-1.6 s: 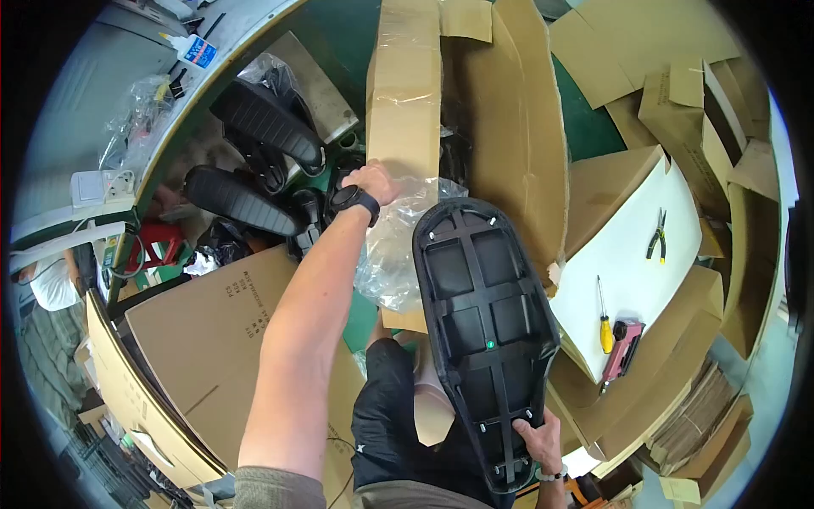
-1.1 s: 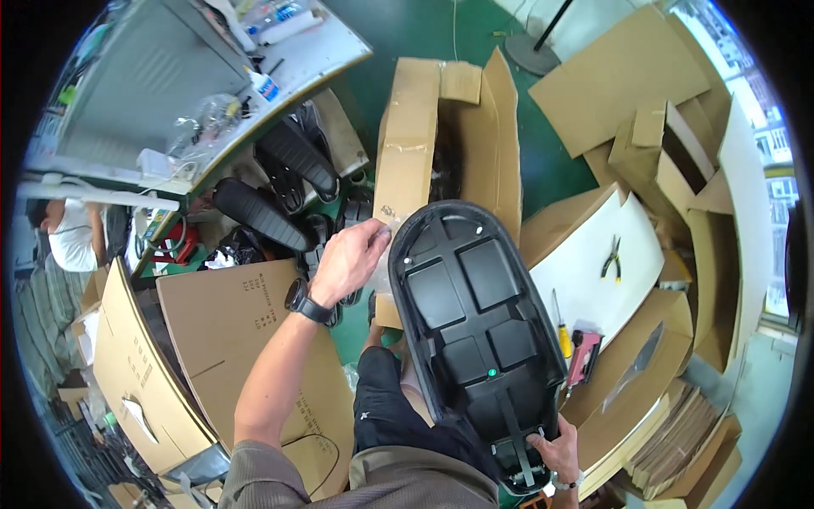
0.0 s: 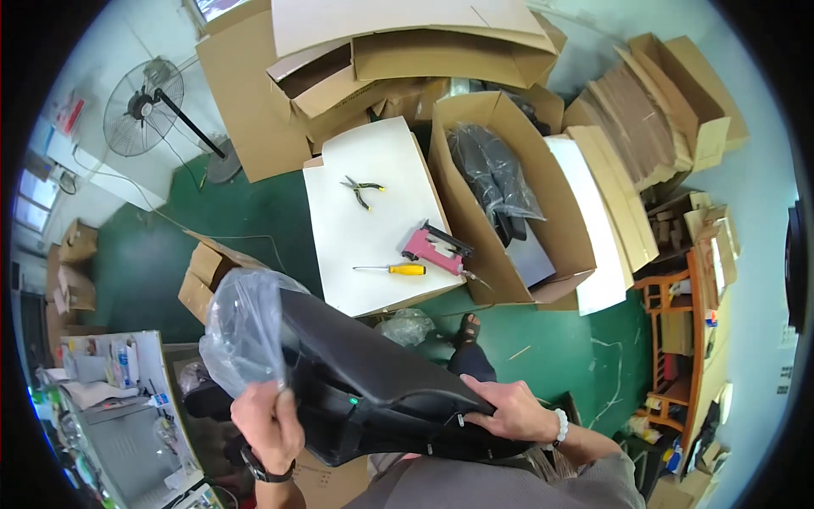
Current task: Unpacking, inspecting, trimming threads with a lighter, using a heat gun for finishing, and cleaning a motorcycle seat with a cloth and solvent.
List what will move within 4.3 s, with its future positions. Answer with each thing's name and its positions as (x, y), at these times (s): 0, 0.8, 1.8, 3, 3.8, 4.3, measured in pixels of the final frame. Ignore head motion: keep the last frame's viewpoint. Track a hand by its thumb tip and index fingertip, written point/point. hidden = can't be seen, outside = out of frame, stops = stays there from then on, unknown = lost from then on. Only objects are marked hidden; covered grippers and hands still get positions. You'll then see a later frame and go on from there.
black motorcycle seat: (369, 382) (552, 267) (567, 205) (604, 246) (563, 229) (541, 247)
clear plastic bag: (248, 328) (565, 211) (580, 171) (610, 240) (563, 229) (541, 247)
left hand: (296, 391)/(289, 385) (600, 270)/(609, 265) (618, 247)/(622, 241) (581, 248)/(568, 231) (539, 144)/(554, 137) (529, 191)/(523, 210)
right hand: (468, 418)/(466, 375) (614, 330)/(610, 314) (607, 259)/(615, 245) (668, 241)/(663, 235) (621, 317)/(607, 321) (588, 307)/(573, 302)

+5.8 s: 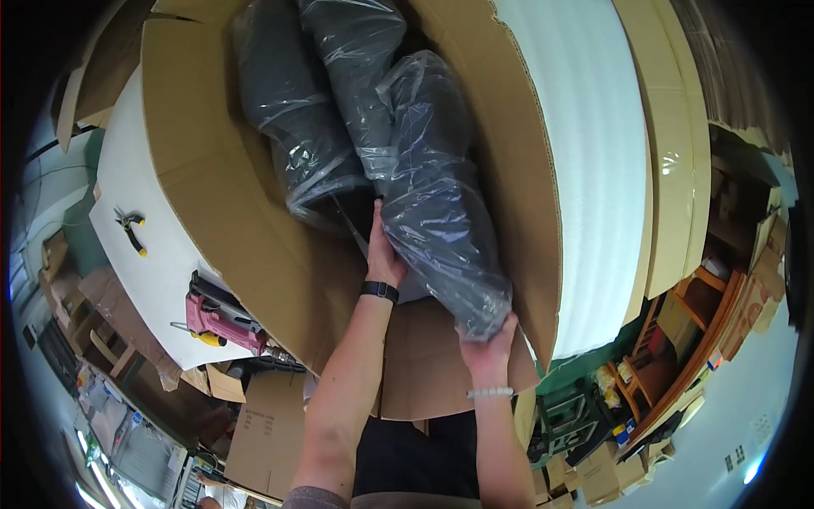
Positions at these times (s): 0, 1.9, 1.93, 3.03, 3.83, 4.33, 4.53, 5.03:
black motorcycle seat: (435, 197) (218, 446) (218, 446) hidden hidden hidden hidden hidden
clear plastic bag: (435, 204) (224, 451) (224, 451) hidden hidden hidden hidden hidden
black ribbed motorcycle seat: hidden hidden hidden (156, 330) (214, 271) (168, 314) (151, 349) (163, 404)
clear plastic bag: hidden hidden hidden (156, 330) (215, 270) (164, 310) (149, 350) (164, 397)
left hand: (375, 201)/(410, 196) (337, 445)/(336, 436) (341, 450)/(336, 443) (199, 358)/(197, 355) (200, 388)/(196, 386) (188, 368)/(187, 365) (176, 371)/(185, 364) (186, 397)/(186, 384)
right hand: (513, 306)/(492, 291) (268, 500)/(273, 497) (277, 485)/(279, 480) (182, 357)/(181, 352) (249, 268)/(250, 261) (185, 306)/(186, 302) (155, 333)/(155, 326) (151, 443)/(135, 431)

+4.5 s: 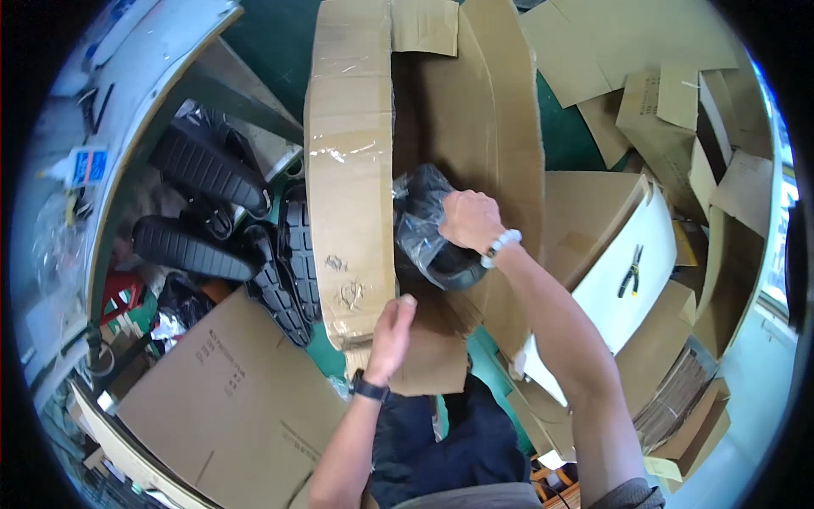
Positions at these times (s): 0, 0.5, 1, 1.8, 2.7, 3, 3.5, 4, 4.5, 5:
black ribbed motorcycle seat: (435, 229) (506, 388) (569, 497) (561, 403) (574, 466) hidden hidden outside outside hidden
clear plastic bag: (426, 219) (494, 371) (561, 503) (351, 347) outside stops
left hand: (418, 304)/(416, 303) (491, 389)/(493, 371) outside/(444, 467) (126, 401)/(132, 389) outside unknown
right hand: (451, 223)/(455, 216) (586, 458)/(610, 437) (624, 477)/(630, 449) (663, 456)/(659, 433) (622, 434)/(619, 409) (573, 396)/(558, 394) (621, 474)/(629, 448) (571, 449)/(573, 440) (582, 506)/(583, 493) unknown

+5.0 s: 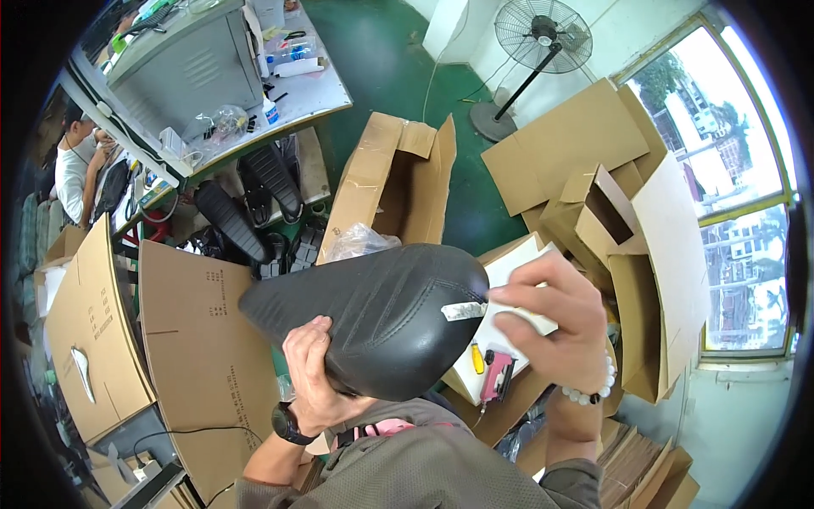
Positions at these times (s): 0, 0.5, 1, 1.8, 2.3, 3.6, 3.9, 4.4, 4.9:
black ribbed motorcycle seat: (369, 316) (358, 321) (364, 323) (359, 324) (360, 323) (367, 319) (387, 316) (368, 293) (327, 282)
strip of white tape: (463, 310) (470, 330) (475, 323) (471, 319) (471, 316) (464, 302) (487, 300) (544, 284) (436, 286)
left hand: (383, 376)/(325, 331) (369, 378)/(340, 338) (377, 380)/(348, 335) (375, 379)/(346, 333) (377, 378)/(347, 333) (372, 377)/(347, 322) (375, 379)/(350, 315) (338, 357)/(307, 290) (307, 340)/(275, 286)
right hand: (508, 309)/(501, 287) (481, 329)/(481, 329) (486, 322)/(486, 317) (482, 313)/(479, 310) (480, 316)/(476, 308) (481, 304)/(482, 299) (516, 310)/(513, 303) (551, 293)/(554, 287) (447, 288)/(444, 288)

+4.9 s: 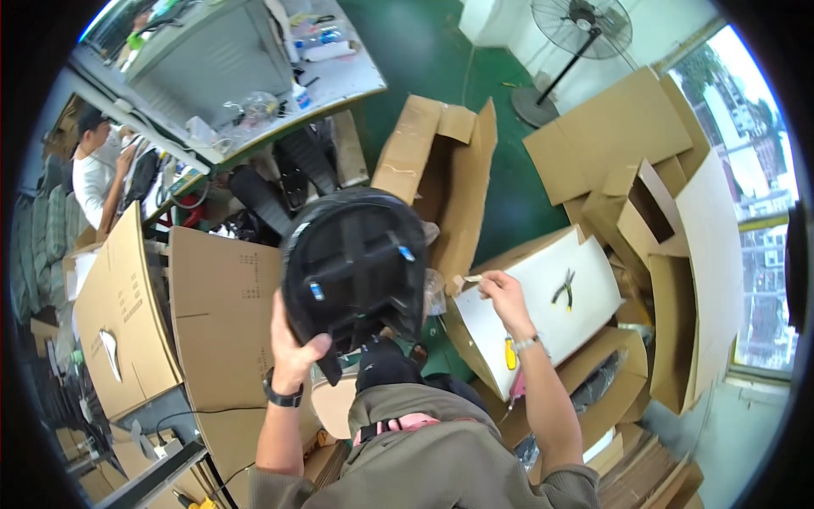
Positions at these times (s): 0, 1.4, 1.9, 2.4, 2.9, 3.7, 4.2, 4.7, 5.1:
black ribbed motorcycle seat: (354, 277) (366, 267) (427, 309) (469, 327) (418, 289) (327, 334) (315, 449) outside outside
left hand: (330, 338)/(299, 280) (348, 322)/(320, 269) (409, 375)/(392, 306) (453, 388)/(438, 343) (362, 352)/(341, 275) (280, 353)/(296, 344) (296, 493)/(314, 478) outside outside
right hand: (482, 282)/(479, 281) (434, 302)/(437, 303) (482, 348)/(480, 330) (445, 395)/(450, 377) (406, 372)/(412, 354) (401, 357)/(382, 314) (337, 383)/(318, 373) (386, 356)/(395, 355) (356, 418)/(360, 415)

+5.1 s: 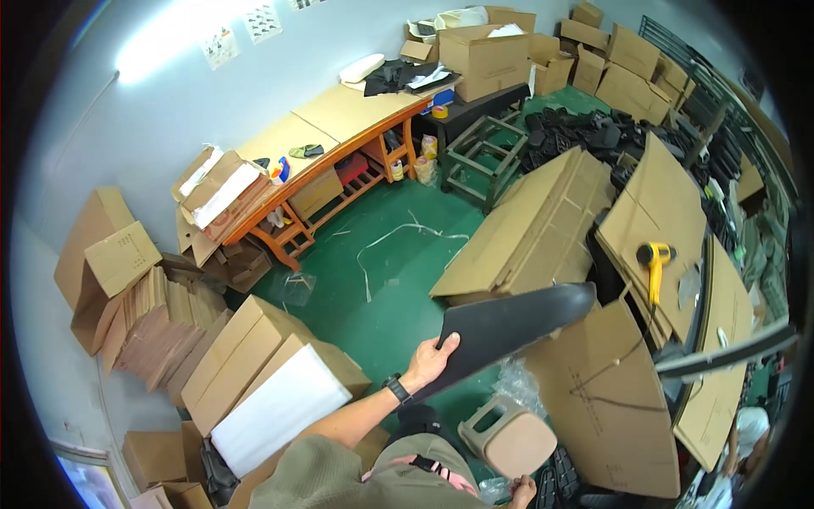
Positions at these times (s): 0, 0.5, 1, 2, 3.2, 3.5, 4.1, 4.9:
black ribbed motorcycle seat: (502, 331) (381, 231) (297, 194) (329, 127) (343, 137) (341, 136) (336, 153) (323, 125)
green cleaning cloth: (307, 151) (307, 151) (307, 151) (307, 151) (332, 134) (349, 140) (343, 131) (318, 113)
left hand: (454, 335)/(453, 343) (342, 248)/(354, 263) (265, 205)/(280, 219) (314, 138)/(323, 142) (352, 165)/(359, 164) (346, 160)/(353, 159) (314, 170)/(322, 177) (312, 123)/(305, 131)
right hand: (525, 475)/(521, 476) (489, 352)/(488, 356) (430, 255)/(429, 261) (371, 131)/(374, 135) (333, 123)/(324, 126) (348, 130)/(345, 137) (341, 120)/(332, 124) (304, 96)/(302, 97)

